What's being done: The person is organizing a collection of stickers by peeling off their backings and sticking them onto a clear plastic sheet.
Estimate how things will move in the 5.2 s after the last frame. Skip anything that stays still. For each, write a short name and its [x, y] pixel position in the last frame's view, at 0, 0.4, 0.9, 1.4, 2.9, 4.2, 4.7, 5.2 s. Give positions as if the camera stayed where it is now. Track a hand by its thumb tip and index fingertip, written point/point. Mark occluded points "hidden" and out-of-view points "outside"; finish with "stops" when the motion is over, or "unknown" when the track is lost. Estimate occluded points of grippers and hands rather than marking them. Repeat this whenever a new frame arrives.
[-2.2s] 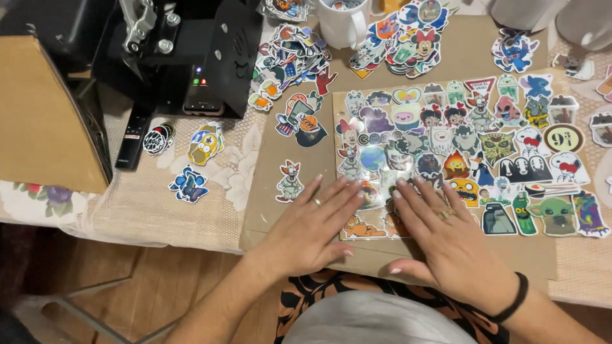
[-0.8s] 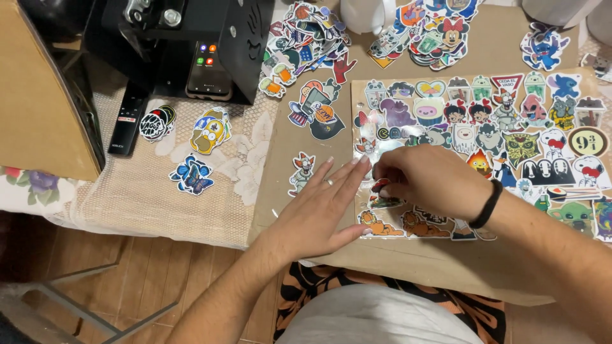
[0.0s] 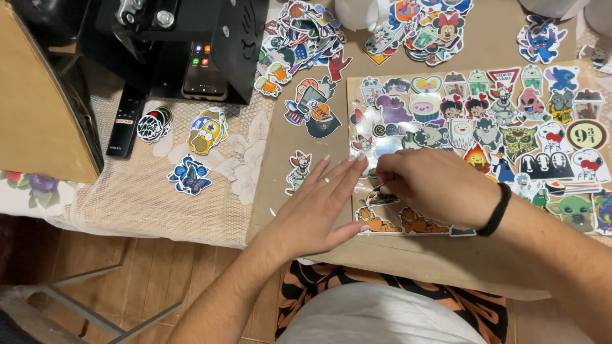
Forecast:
mushroom sticker: [382, 194] [381, 194] [389, 193] [384, 201] [393, 207] [402, 204] stops
left hand: [365, 226]/[364, 160] [367, 226]/[364, 160] [369, 230]/[368, 191] [370, 232]/[361, 207] [387, 265]/[388, 215] [396, 278]/[416, 220] [408, 280]/[431, 218] [395, 263]/[408, 197]
right hand: [388, 182]/[392, 187] [387, 182]/[394, 187] [396, 184]/[401, 188] [389, 194]/[394, 193] [414, 234]/[408, 220] [455, 224]/[452, 210] [465, 222]/[462, 208] [474, 208]/[465, 193]

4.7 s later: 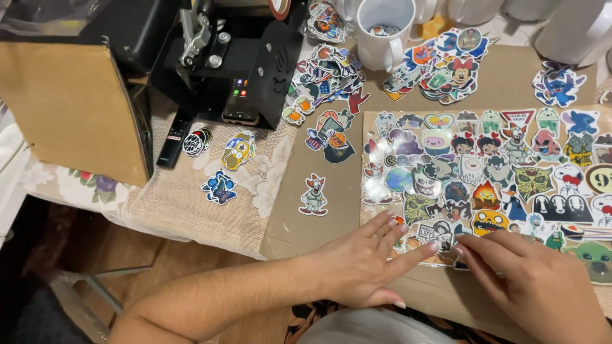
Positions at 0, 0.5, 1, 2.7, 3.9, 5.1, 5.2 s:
black-handled scissors: hidden hidden hidden outside outside [478, 290] [478, 291]
piece of clear tape: hidden hidden hidden [210, 131] [333, 181] [444, 223] [443, 222]
left hand: [407, 307]/[434, 247] [394, 288]/[412, 224] [394, 283]/[411, 223] [197, 124]/[199, 125] [323, 172]/[327, 168] [426, 222]/[420, 229] [424, 222]/[420, 229]
right hand: [469, 255]/[467, 241] [477, 242]/[470, 226] [471, 241]/[465, 224] outside outside [447, 330]/[456, 290] [447, 329]/[455, 286]

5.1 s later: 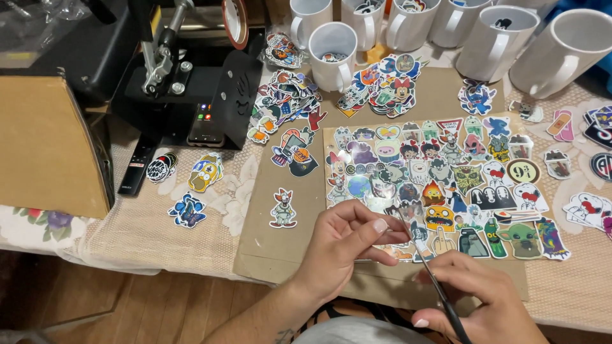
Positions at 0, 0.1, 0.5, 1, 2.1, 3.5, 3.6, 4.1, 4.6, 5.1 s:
black-handled scissors: [435, 281] [435, 281] [430, 270] [406, 263] [565, 229] outside [603, 244] outside outside outside
piece of clear tape: [398, 223] [397, 222] [379, 205] [367, 205] [413, 182] [515, 189] [519, 188] [369, 135] [320, 116] [328, 120]
left hand: [383, 224]/[379, 230] [381, 224]/[379, 230] [359, 210]/[362, 211] [353, 208]/[360, 210] [405, 185]/[404, 151] [516, 190]/[510, 145] [513, 190]/[505, 144] [362, 144]/[364, 126] [315, 125]/[313, 119] [322, 128]/[323, 119]
right hand: [413, 321]/[417, 283] [414, 320]/[416, 280] [402, 310]/[404, 270] [384, 301]/[385, 262] [512, 240]/[538, 225] [568, 254]/[554, 236] [568, 261]/[547, 235] outside [521, 122]/[532, 125] [519, 126]/[535, 120]

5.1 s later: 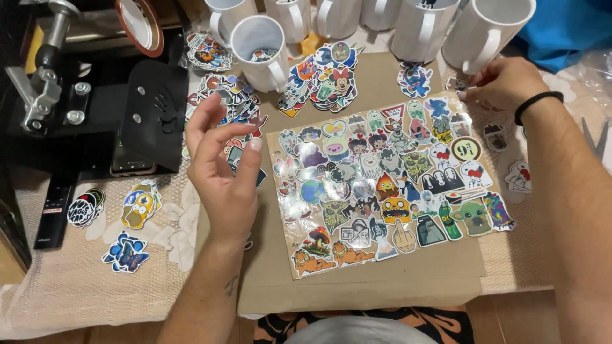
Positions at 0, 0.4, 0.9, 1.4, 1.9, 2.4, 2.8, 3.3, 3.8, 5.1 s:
piece of clear tape: [260, 131] [267, 134] [265, 134] [297, 166] [270, 182] [246, 176] [271, 185] [288, 201] [309, 219] [318, 224]
bears-in-a-cup sticker: [459, 85] [462, 88] [482, 83] [334, 207] [310, 196] [302, 227] [298, 228] [302, 233] [319, 219] [325, 239]
bears-in-a-cup sticker: [454, 84] [458, 86] [478, 83] [329, 213] [269, 195] [246, 183] [272, 196] [270, 225] stops
left hand: [254, 141]/[255, 130] [262, 144]/[260, 132] [260, 144]/[259, 134] [301, 166]/[266, 107] [261, 185]/[231, 145] [245, 180]/[200, 154] [264, 191]/[215, 151] [263, 201]/[254, 175] [308, 229]/[306, 223] [319, 230]/[302, 229]
right hand: [460, 99]/[473, 92] [463, 100]/[477, 89] [490, 81]/[500, 74] [352, 202]/[342, 191] [334, 190]/[328, 179] [317, 219]/[316, 214] [327, 221]/[324, 219] [344, 236]/[338, 230] [359, 240]/[341, 229] [342, 256]/[352, 253]

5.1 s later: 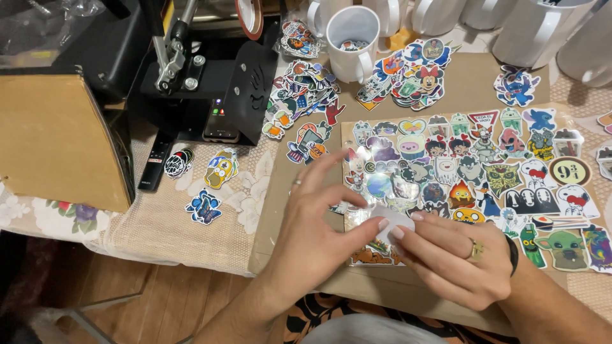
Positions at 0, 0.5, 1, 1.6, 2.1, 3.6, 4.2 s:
piece of clear tape: [381, 212] [373, 221] [361, 233] [362, 231] [360, 234] [429, 250] hidden
bears-in-a-cup sticker: [392, 224] [388, 218] [382, 255] [379, 253] [376, 258] [426, 279] [363, 244]
left hand: [380, 219]/[364, 214] [366, 230]/[365, 228] [358, 254]/[349, 224] [351, 257]/[340, 222] [345, 259]/[336, 228] [406, 272]/[406, 256] [344, 246]/[339, 225]
right hand: [399, 249]/[411, 247] [413, 243]/[402, 230] [413, 266]/[420, 254] [400, 285]/[399, 256] [429, 256]/[416, 252] [460, 262]/[461, 243] [563, 283]/[552, 272]

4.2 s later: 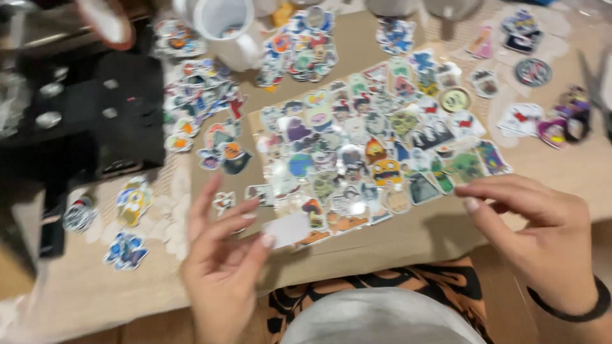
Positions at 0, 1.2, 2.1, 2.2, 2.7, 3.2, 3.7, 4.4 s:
bears-in-a-cup sticker: [288, 229] [335, 240] [325, 249] [325, 250] [325, 240] [321, 223] [316, 230] [327, 235]
left hand: [271, 238]/[257, 219] [317, 242]/[307, 230] [308, 250]/[300, 238] [309, 251]/[301, 238] [310, 243]/[257, 193] [294, 247]/[208, 215] [299, 264]/[205, 245] [301, 253]/[219, 215]
right hand: [470, 199]/[460, 193] [434, 220]/[421, 219] [340, 218]/[321, 196] [334, 219]/[320, 207] [356, 199]/[356, 197] [348, 229]/[349, 221] [333, 227]/[338, 222] [338, 227]/[343, 231]

